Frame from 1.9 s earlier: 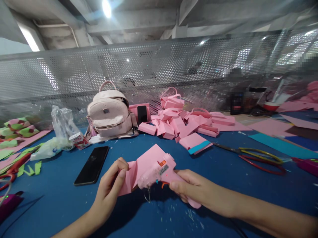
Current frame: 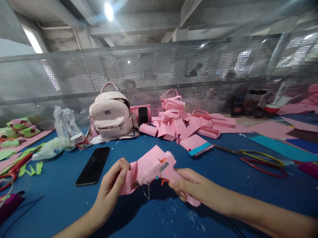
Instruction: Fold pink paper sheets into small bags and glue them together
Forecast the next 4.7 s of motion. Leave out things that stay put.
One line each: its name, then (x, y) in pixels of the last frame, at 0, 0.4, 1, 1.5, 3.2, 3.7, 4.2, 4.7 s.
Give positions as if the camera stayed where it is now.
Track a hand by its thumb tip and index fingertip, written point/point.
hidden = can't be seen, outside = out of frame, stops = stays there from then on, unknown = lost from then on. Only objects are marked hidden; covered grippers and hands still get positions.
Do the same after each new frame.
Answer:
folded pink paper bag: (139, 168) (139, 168) (140, 168) (137, 163) (132, 161) (130, 165) stops
pink hot glue gun: (163, 170) (163, 170) (170, 165) (197, 176) (207, 173) (207, 173) (207, 173) (195, 162)
left hand: (125, 169)/(126, 180) (125, 169)/(127, 180) (125, 168)/(126, 180) (118, 162)/(121, 170) (135, 186)/(149, 184) outside (183, 210)/(193, 218) (202, 218)/(198, 195)
right hand: (168, 177)/(178, 191) (168, 176)/(172, 193) (173, 173)/(172, 189) (199, 187)/(191, 176) (300, 142)/(287, 148) (270, 134)/(268, 147) (241, 146)/(242, 153) (198, 179)/(200, 183)

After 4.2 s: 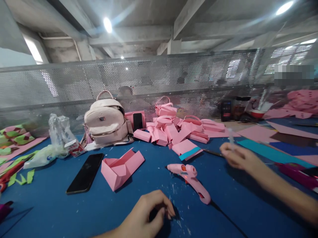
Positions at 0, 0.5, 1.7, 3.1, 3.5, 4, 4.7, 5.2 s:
pink hot glue gun: (189, 174) (179, 165) (154, 165) (149, 168) (147, 169) (148, 169) (145, 166) (144, 165)
translucent glue stick: (232, 139) hidden (187, 171) (179, 165) (176, 162) (177, 164) (180, 160) (178, 157)
left hand: (167, 212)/(176, 218) (184, 218)/(182, 197) (173, 193)/(171, 184) (164, 188)/(165, 184) (163, 190)/(165, 185) (164, 189)/(165, 188) (161, 185)/(162, 183) (160, 183)/(160, 178)
right hand: (221, 149)/(224, 156) (182, 181)/(186, 185) (195, 176)/(190, 183) (179, 162)/(184, 175) (178, 161)/(172, 165) (172, 161)/(177, 174) (184, 162)/(177, 145) (211, 140)/(208, 140)

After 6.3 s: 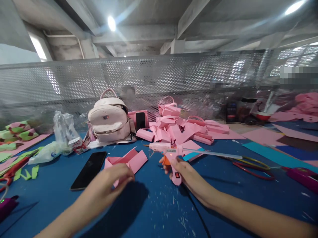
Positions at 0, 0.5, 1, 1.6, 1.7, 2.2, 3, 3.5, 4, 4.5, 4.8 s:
folded pink paper bag: (126, 162) (131, 161) (136, 157) (141, 165) (141, 165) (141, 165) (143, 165) stops
pink hot glue gun: (170, 154) (173, 156) (170, 169) (168, 179) (168, 179) (168, 179) (169, 177) (170, 176) stops
translucent glue stick: (211, 153) (213, 150) (204, 152) (209, 161) (207, 161) (207, 160) (208, 160) (210, 160) (213, 161) stops
left hand: (130, 175)/(135, 182) (128, 170)/(127, 174) (127, 171)/(128, 172) (127, 173)/(128, 181) (128, 173)/(129, 182) (128, 174)/(130, 182) (129, 175)/(131, 184) stops
right hand: (170, 157)/(161, 163) (173, 160)/(165, 168) (170, 172)/(165, 185) (169, 185)/(167, 197) (169, 185)/(168, 196) (169, 185)/(169, 198) (170, 183)/(173, 200) (170, 181)/(176, 200) (172, 181)/(178, 200) stops

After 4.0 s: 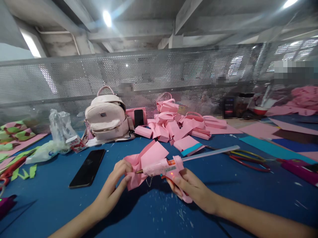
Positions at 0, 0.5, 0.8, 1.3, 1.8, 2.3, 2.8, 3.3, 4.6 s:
folded pink paper bag: (143, 162) (143, 162) (142, 161) (139, 160) (138, 159) (137, 159) (137, 157) (135, 159) (137, 158)
pink hot glue gun: (169, 169) (170, 169) (170, 169) (167, 172) (166, 176) (166, 177) (166, 175) (193, 136) (215, 158)
translucent glue stick: (210, 153) (211, 154) (211, 153) (207, 154) (210, 159) (209, 159) (207, 157) (238, 130) (259, 147)
left hand: (130, 174)/(131, 181) (130, 175)/(131, 182) (128, 173)/(129, 181) (126, 168)/(126, 178) (124, 166)/(127, 174) (124, 165)/(127, 174) (124, 165)/(127, 174) (123, 165)/(125, 175) (124, 164)/(124, 173)
right hand: (170, 174)/(176, 193) (170, 174)/(176, 193) (170, 174)/(177, 193) (168, 178)/(174, 193) (167, 182)/(170, 194) (166, 184)/(166, 195) (166, 182)/(166, 195) (192, 138)/(195, 154) (229, 181)/(225, 168)

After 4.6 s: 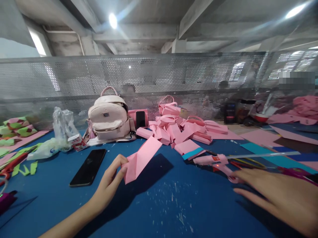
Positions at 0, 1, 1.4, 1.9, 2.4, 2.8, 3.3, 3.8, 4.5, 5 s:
folded pink paper bag: (140, 159) (135, 170) (135, 172) (135, 171) (135, 170) (135, 170) (135, 169) (135, 169) (141, 170) (142, 174)
left hand: (126, 165)/(126, 174) (130, 163)/(127, 175) (131, 166)/(128, 177) (131, 166)/(127, 177) (132, 168)/(129, 178) (132, 168)/(130, 177) (133, 168)/(131, 177) (133, 168)/(132, 176) (138, 177)/(134, 155) (137, 179)/(139, 162)
right hand: (230, 187)/(226, 174) (141, 163)/(141, 165) (137, 169)/(139, 166) (136, 165)/(139, 164) (135, 165)/(138, 163) (135, 164)/(138, 164) (136, 164)/(138, 163) (135, 165)/(138, 164) (146, 163)/(148, 164) (147, 169)/(147, 167)

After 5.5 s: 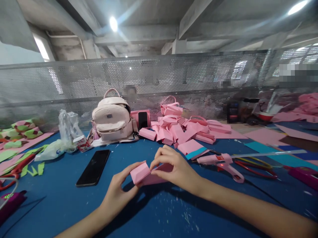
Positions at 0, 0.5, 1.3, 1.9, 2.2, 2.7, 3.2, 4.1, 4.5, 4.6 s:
left hand: (141, 181)/(143, 164) (140, 181)/(140, 162) (137, 180)/(140, 175) (138, 180)/(141, 175) (139, 180)/(140, 166) (140, 181)/(141, 166) (140, 180)/(141, 166) (144, 184)/(143, 168) (142, 182)/(141, 167) (141, 182)/(141, 167)
right hand: (152, 171)/(150, 171) (151, 171)/(151, 172) (152, 171)/(153, 173) (150, 173)/(149, 173) (151, 171)/(150, 173) (148, 173)/(148, 173) (148, 175)/(147, 175) (146, 178)/(147, 178) (148, 175)/(146, 173) (149, 174)/(147, 173)

